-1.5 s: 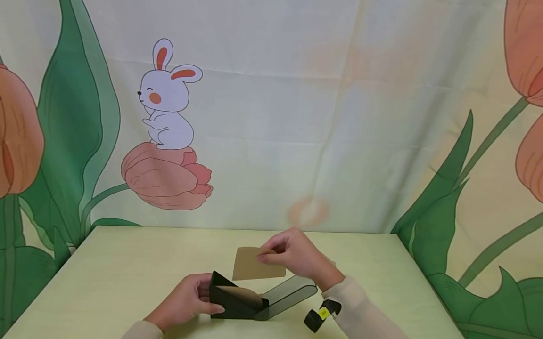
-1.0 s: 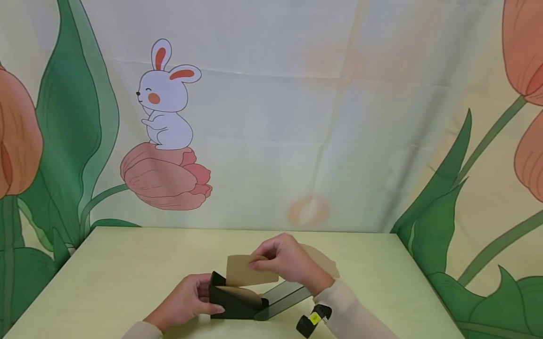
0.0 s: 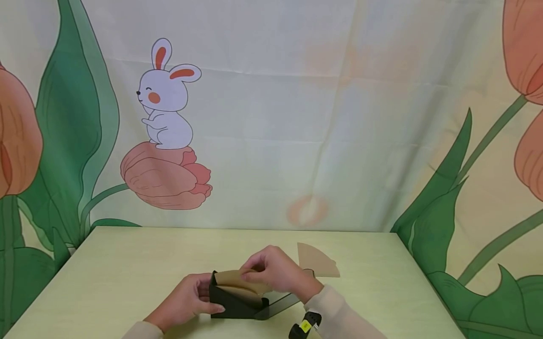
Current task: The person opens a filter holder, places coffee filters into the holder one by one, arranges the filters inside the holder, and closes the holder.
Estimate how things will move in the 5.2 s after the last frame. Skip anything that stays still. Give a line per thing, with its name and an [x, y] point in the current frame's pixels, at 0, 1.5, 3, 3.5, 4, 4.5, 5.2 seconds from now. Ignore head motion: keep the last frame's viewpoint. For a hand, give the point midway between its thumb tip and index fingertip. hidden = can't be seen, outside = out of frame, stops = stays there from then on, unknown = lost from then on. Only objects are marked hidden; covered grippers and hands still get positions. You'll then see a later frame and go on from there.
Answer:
right hand: [238, 266] [238, 277] [235, 278] [252, 257] [287, 231] [300, 238] [302, 244]

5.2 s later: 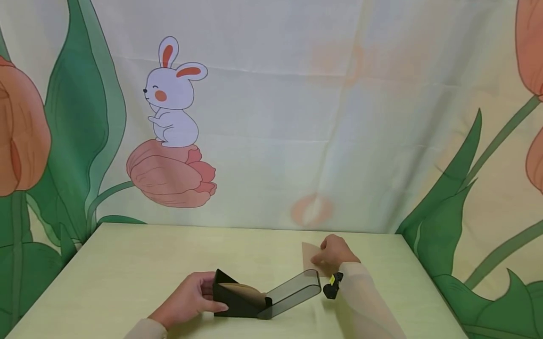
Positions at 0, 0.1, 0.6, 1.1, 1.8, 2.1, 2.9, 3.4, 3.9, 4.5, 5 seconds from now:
brown paper coffee filter: [316, 261] [317, 261] [317, 260] [318, 260] [317, 258] [317, 259] [316, 254] [315, 254] [312, 253] [295, 250] [274, 255]
right hand: [306, 244] [306, 244] [307, 245] [306, 246] [307, 246] [305, 244] [307, 241] [305, 241] [301, 239] [287, 237] [270, 242]

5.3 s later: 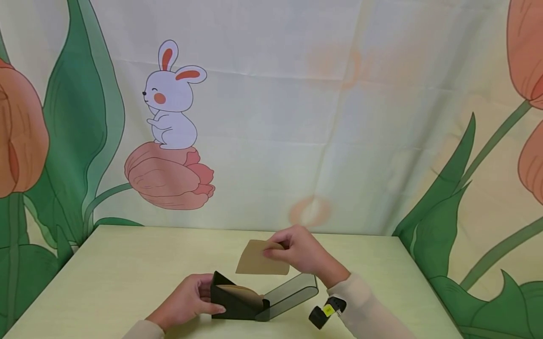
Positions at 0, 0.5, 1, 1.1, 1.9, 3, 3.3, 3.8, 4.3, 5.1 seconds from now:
brown paper coffee filter: [262, 259] [256, 266] [252, 270] [251, 271] [245, 281] [239, 290] [239, 290] [240, 292] [238, 292] [234, 291]
right hand: [259, 246] [251, 252] [247, 256] [246, 258] [241, 266] [238, 275] [239, 276] [237, 275] [236, 279] [234, 280]

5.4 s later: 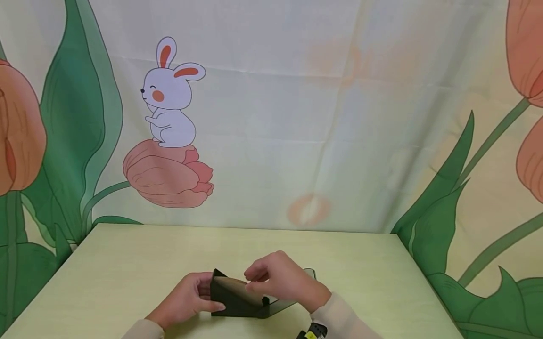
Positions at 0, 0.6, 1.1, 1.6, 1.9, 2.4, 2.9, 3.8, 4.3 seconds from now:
translucent hinged filter holder lid: [281, 305] [281, 305] [286, 292] [277, 289] [269, 287] [257, 287] [249, 290] [236, 290] [236, 289]
right hand: [243, 271] [282, 268] [292, 272] [279, 265] [267, 262] [247, 261] [232, 263] [219, 266] [219, 268]

